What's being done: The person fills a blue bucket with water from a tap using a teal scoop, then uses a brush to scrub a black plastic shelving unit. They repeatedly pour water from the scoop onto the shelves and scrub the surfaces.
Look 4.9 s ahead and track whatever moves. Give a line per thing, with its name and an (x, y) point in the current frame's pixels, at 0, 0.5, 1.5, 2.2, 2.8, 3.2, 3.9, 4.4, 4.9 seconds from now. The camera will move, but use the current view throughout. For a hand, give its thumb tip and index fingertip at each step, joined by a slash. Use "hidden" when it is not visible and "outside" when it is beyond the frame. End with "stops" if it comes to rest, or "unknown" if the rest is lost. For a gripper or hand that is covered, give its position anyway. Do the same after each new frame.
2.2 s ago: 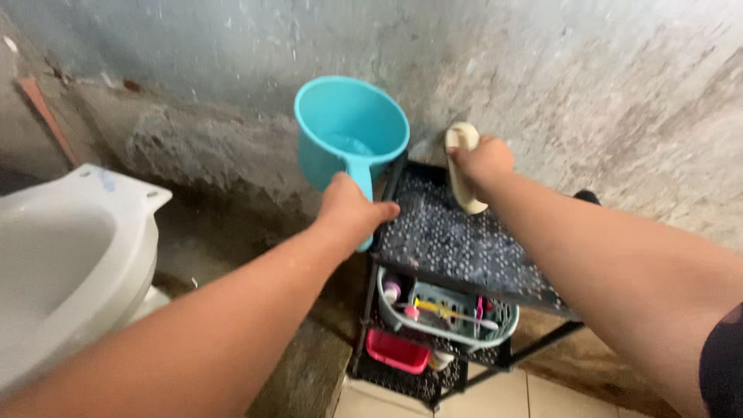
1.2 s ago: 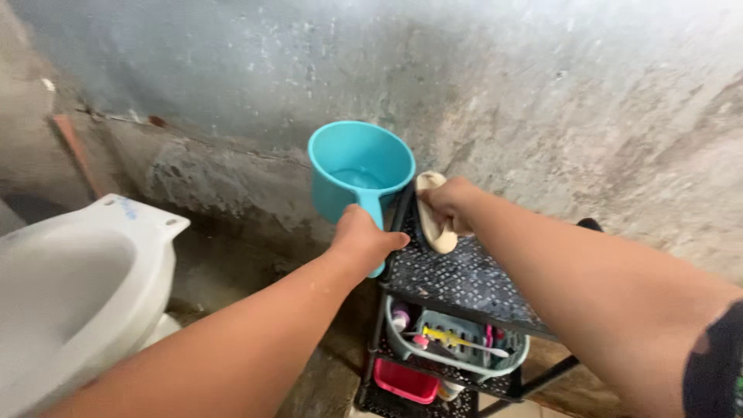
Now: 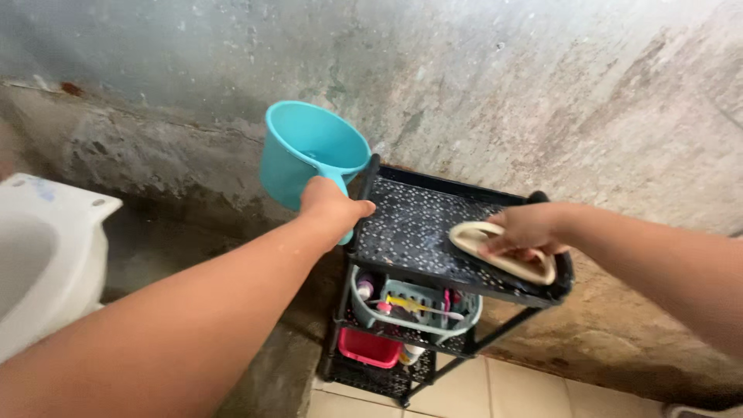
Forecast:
teal water scoop: (312, 153) (309, 156) (313, 161) (315, 163) (313, 169) (316, 166) (307, 163) stops
cream scrub brush: (502, 252) (493, 224) (402, 250) (475, 264) (400, 228) (427, 253) (497, 250) (491, 238) (590, 319)
right hand: (481, 252)/(475, 250) (483, 230)/(478, 222) (372, 255)/(374, 244) (455, 279)/(448, 263) (398, 248)/(408, 231) (411, 266)/(409, 253) (471, 244)/(477, 238) (453, 236)/(464, 232) (558, 312)/(549, 294)

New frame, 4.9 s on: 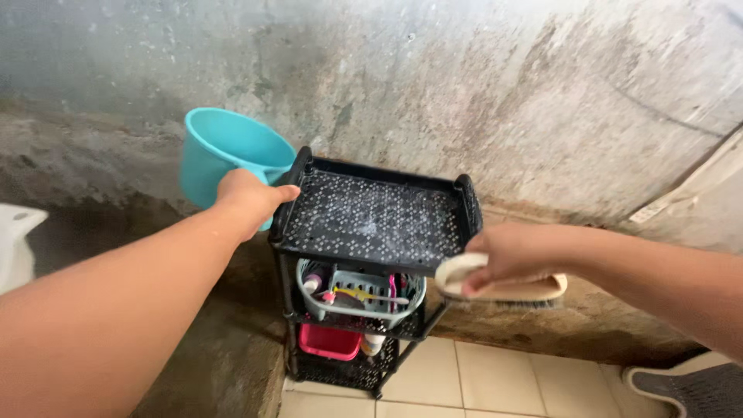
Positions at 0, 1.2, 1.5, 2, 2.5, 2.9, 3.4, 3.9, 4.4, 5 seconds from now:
teal water scoop: (233, 153) (195, 133) (222, 57) (362, 58) (276, 73) (257, 94) (268, 102) (251, 98) (246, 105) (245, 103)
cream scrub brush: (502, 283) (369, 236) (364, 185) (380, 192) (403, 221) (375, 229) (338, 235) (337, 235) (318, 246) (346, 225)
left hand: (298, 193)/(271, 200) (242, 177)/(231, 184) (227, 149)/(203, 156) (289, 160)/(302, 132) (302, 189)/(275, 174) (285, 213)/(260, 191) (283, 215)/(264, 195) (283, 207)/(265, 190) stops
right hand: (473, 281)/(469, 266) (354, 204)/(359, 219) (367, 149)/(364, 158) (374, 153)/(385, 165) (394, 195)/(409, 217) (356, 213)/(372, 226) (312, 238)/(321, 222) (301, 245)/(316, 221) (319, 257)/(323, 235) (326, 235)/(337, 220)

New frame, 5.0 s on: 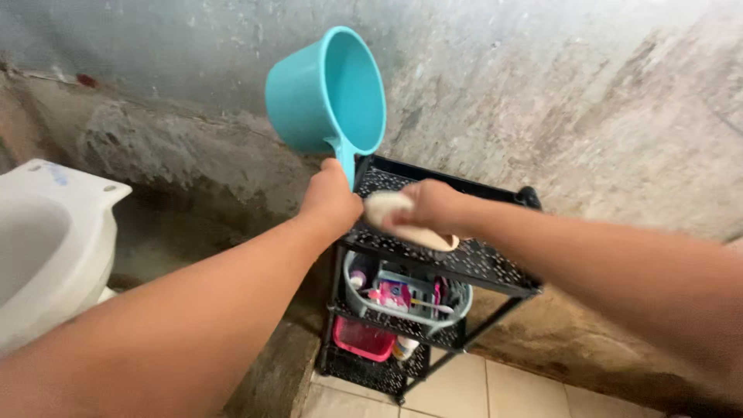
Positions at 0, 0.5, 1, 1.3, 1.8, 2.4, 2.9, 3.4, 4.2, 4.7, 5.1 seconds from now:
teal water scoop: (329, 95) (326, 94) (332, 93) (331, 95) (334, 93) (345, 101) (359, 97) (363, 102) (299, 155) (261, 314) (241, 298)
cream scrub brush: (409, 223) (457, 192) (482, 219) (423, 230) (449, 247) (477, 243) (571, 193) (579, 227) (511, 366) (415, 361) (305, 300)
left hand: (353, 199)/(335, 179) (354, 199)/(335, 181) (359, 198)/(337, 180) (359, 198)/(337, 179) (359, 197)/(337, 179) (367, 199)/(348, 179) (368, 203)/(349, 180) (372, 206)/(350, 183) (319, 217)/(298, 211) (269, 326)/(248, 326) (250, 318)/(236, 317)
right hand: (390, 231)/(399, 218) (451, 206)/(462, 194) (458, 216)/(474, 212) (394, 221)/(411, 221) (422, 239)/(438, 234) (449, 239)/(469, 228) (534, 183)/(557, 169) (553, 225)/(564, 211) (515, 385)/(522, 361) (404, 339)/(399, 333) (294, 288)/(295, 285)

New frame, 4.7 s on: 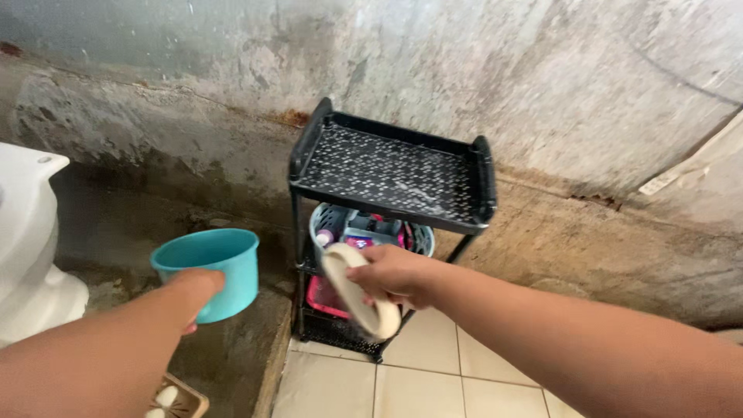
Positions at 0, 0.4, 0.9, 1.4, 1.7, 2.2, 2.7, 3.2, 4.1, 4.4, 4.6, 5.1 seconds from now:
teal water scoop: (211, 267) (195, 259) (195, 256) (203, 269) stops
cream scrub brush: (360, 291) (253, 247) (237, 235) (343, 281) (418, 297) (495, 313) (467, 327) (455, 320) (479, 301) (469, 303) (445, 304) (417, 305)
light blue toiletry caddy: (371, 232) (371, 232) (371, 232) (371, 232) (359, 234) (389, 249) (361, 302) (392, 174) (394, 127) (397, 143) stops
yellow and white toothbrush: (381, 254) (381, 254) (381, 254) (381, 254) (381, 254) (404, 257) (372, 319) (430, 182) (466, 138) (478, 140) stops
pink sachet with blue logo: (359, 243) (359, 243) (359, 243) (359, 243) (359, 243) (371, 243) (325, 300) (372, 157) (420, 129) (431, 133) stops
left hand: (222, 279)/(201, 282) (205, 279)/(192, 280) (196, 292)/(186, 294) (327, 288)/(322, 303) (351, 247)/(366, 260) (374, 247)/(382, 248) (317, 298)/(334, 316) (351, 138)/(365, 158) (398, 130)/(415, 144) (373, 214)/(381, 231) (372, 249)/(371, 245) (377, 258)/(369, 243)
right hand: (348, 271)/(346, 269) (240, 234)/(243, 234) (229, 222)/(230, 219) (334, 264)/(333, 270) (412, 277)/(409, 284) (484, 287)/(483, 295) (431, 302)/(437, 312) (438, 291)/(437, 303) (471, 276)/(465, 287) (460, 282)/(449, 286) (437, 284)/(430, 289) (412, 290)/(407, 292)

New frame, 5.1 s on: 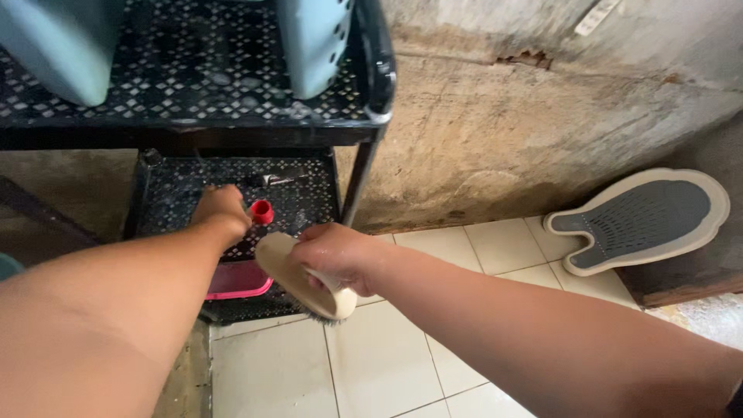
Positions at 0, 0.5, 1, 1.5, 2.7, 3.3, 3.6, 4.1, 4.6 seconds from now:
cream scrub brush: (304, 279) (293, 288) (251, 313) (271, 301) (219, 233) (256, 240) (304, 253) (324, 249) (351, 305)
left hand: (252, 216)/(236, 197) (235, 239)/(228, 231) (127, 42)/(155, 15) outside outside outside outside outside outside
right hand: (290, 261)/(287, 263) (279, 265)/(277, 268) (223, 283)/(226, 296) (233, 264)/(239, 274) (169, 184)/(187, 204) (215, 199)/(225, 211) (268, 211)/(271, 218) (295, 225)/(292, 205) (312, 272)/(325, 290)

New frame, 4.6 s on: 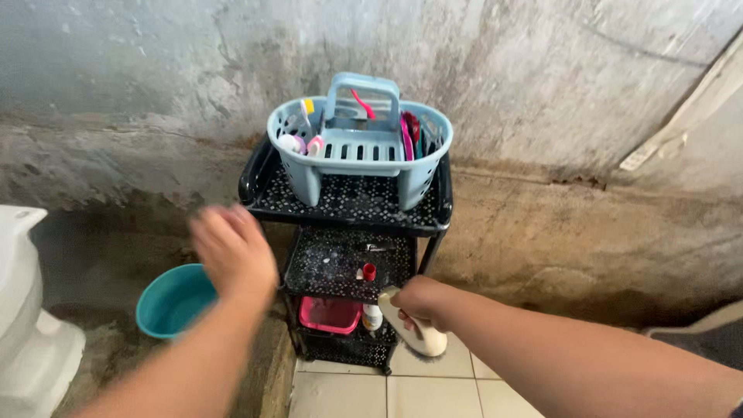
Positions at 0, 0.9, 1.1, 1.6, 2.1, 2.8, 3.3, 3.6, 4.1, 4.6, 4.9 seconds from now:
cream scrub brush: (411, 324) (396, 312) (390, 319) (366, 361) (375, 345) (388, 317) (387, 343) (371, 368) (363, 348) (344, 316) (176, 322)
small red cap: (368, 272) (342, 275) (337, 275) (313, 322) (330, 318) (354, 313) (320, 357) (275, 392) outside hidden hidden
pink plastic tub: (330, 315) (330, 315) (330, 315) (330, 315) (325, 300) (331, 309) (300, 342) (260, 356) (246, 358) (227, 393) outside
small white bottle: (371, 316) (371, 316) (371, 316) (371, 316) (371, 316) (363, 326) (357, 333) (332, 386) (317, 407) (301, 393) (14, 404)
left hand: (243, 207)/(229, 215) (346, 275)/(349, 276) (324, 279)/(329, 275) (299, 320)/(302, 318) (329, 311)/(323, 313) (313, 315)/(299, 320) (275, 347)/(260, 338) (250, 360)/(229, 347) (233, 357)/(212, 334) (187, 400)/(175, 402) outside
right hand: (392, 301)/(397, 312) (389, 304)/(382, 302) (379, 312)/(370, 312) (355, 350)/(355, 349) (370, 335)/(368, 334) (365, 308)/(374, 303) (370, 334)/(379, 330) (338, 356)/(352, 353) (315, 332)/(333, 325) (283, 304)/(310, 285) (23, 295)/(105, 263)

